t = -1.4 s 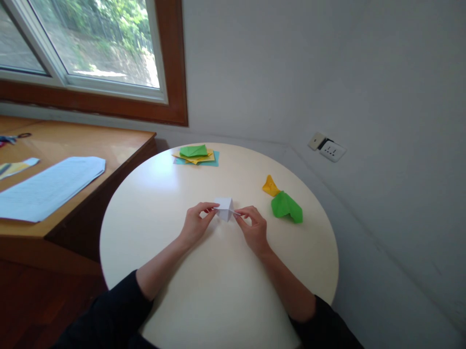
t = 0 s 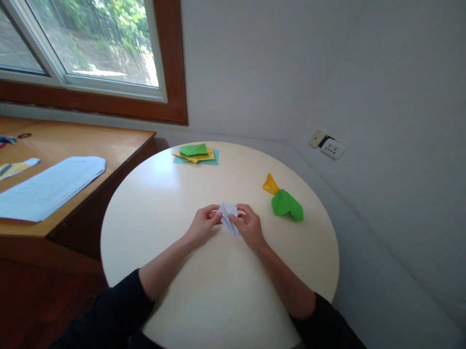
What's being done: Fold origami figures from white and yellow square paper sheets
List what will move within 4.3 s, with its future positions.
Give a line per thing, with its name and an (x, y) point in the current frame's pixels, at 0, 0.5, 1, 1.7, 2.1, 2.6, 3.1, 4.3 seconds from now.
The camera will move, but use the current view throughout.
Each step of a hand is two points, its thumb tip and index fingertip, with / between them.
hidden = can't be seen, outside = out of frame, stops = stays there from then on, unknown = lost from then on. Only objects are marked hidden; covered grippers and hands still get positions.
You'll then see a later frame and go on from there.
white origami paper: (228, 216) (229, 219) (233, 213) stops
left hand: (228, 213)/(228, 212) (229, 219)/(226, 201) (231, 217)/(227, 218) (230, 218)/(225, 216) (228, 219)/(224, 216) (228, 218)/(222, 215) (225, 215)/(220, 215) (225, 220)/(218, 210)
right hand: (230, 215)/(232, 210) (231, 215)/(236, 200) (237, 210)/(241, 199) (238, 209)/(247, 198) (239, 209)/(246, 199) (239, 209)/(240, 205) (240, 211)/(239, 204) (237, 211)/(238, 200)

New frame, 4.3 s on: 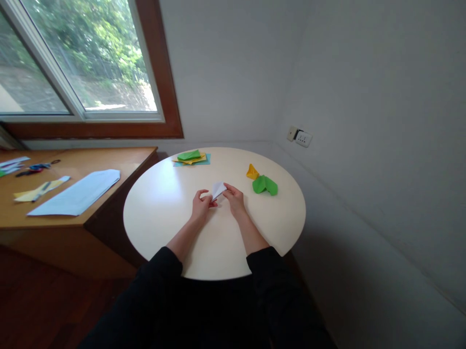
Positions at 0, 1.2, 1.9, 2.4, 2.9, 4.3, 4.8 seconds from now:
left hand: (212, 196)/(208, 192) (217, 196)/(210, 188) (211, 189)/(210, 181) (213, 185)/(213, 180) (207, 183)/(210, 183) (206, 184)/(210, 181) (208, 181)/(210, 184)

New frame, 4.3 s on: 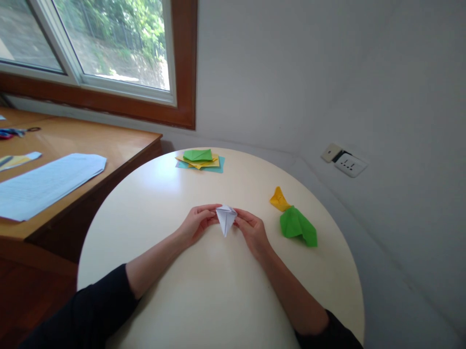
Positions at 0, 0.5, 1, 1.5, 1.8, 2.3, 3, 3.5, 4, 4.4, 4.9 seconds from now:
white origami paper: (226, 218) (226, 220) (227, 214) (223, 216) (225, 222) (230, 217) (231, 226) (232, 226) (235, 222) (237, 219) (240, 219)
left hand: (217, 213)/(223, 207) (222, 211)/(223, 212) (221, 210)/(222, 212) (220, 208)/(217, 213) (224, 215)/(221, 219) (230, 224)/(229, 219) (232, 231)/(220, 233) (231, 226)/(223, 234) (228, 218)/(216, 231) (224, 213)/(211, 229) (218, 206)/(207, 224)
right hand: (235, 218)/(233, 209) (235, 219)/(233, 212) (234, 219)/(234, 215) (238, 217)/(234, 224) (226, 228)/(227, 234) (231, 222)/(234, 236) (233, 219)/(239, 235) (234, 217)/(240, 235) (241, 214)/(244, 233) (243, 211)/(247, 224) (246, 210)/(249, 222)

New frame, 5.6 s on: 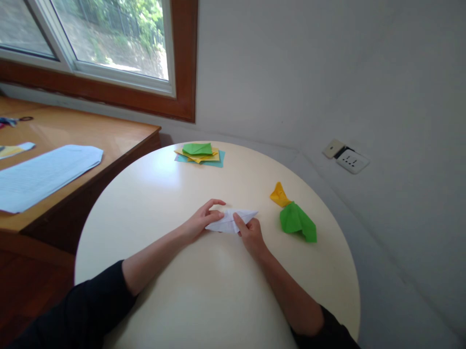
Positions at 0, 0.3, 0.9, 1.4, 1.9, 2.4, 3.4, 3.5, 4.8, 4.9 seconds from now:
left hand: (227, 213)/(226, 206) (228, 220)/(226, 209) (232, 228)/(229, 212) (230, 224)/(228, 212) (228, 221)/(225, 210) (219, 222)/(225, 211) (216, 221)/(221, 219) (216, 221)/(220, 224) (217, 224)/(216, 231) (218, 224)/(216, 230)
right hand: (233, 213)/(237, 229) (233, 213)/(236, 229) (231, 214)/(234, 228) (235, 212)/(241, 231) (252, 203)/(250, 219) (233, 222)/(231, 220) (224, 231)/(221, 230) (223, 230)/(221, 230) (225, 224)/(226, 225) (225, 223)/(227, 224)

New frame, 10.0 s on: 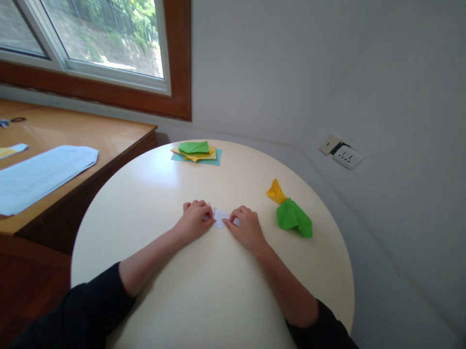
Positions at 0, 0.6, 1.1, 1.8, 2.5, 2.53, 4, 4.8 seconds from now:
right hand: (226, 220)/(230, 223) (225, 221)/(230, 226) (215, 233)/(218, 235) (228, 224)/(218, 219) (223, 227)/(218, 224) (222, 227)/(218, 225) (221, 223)/(221, 226) (220, 223)/(222, 225)

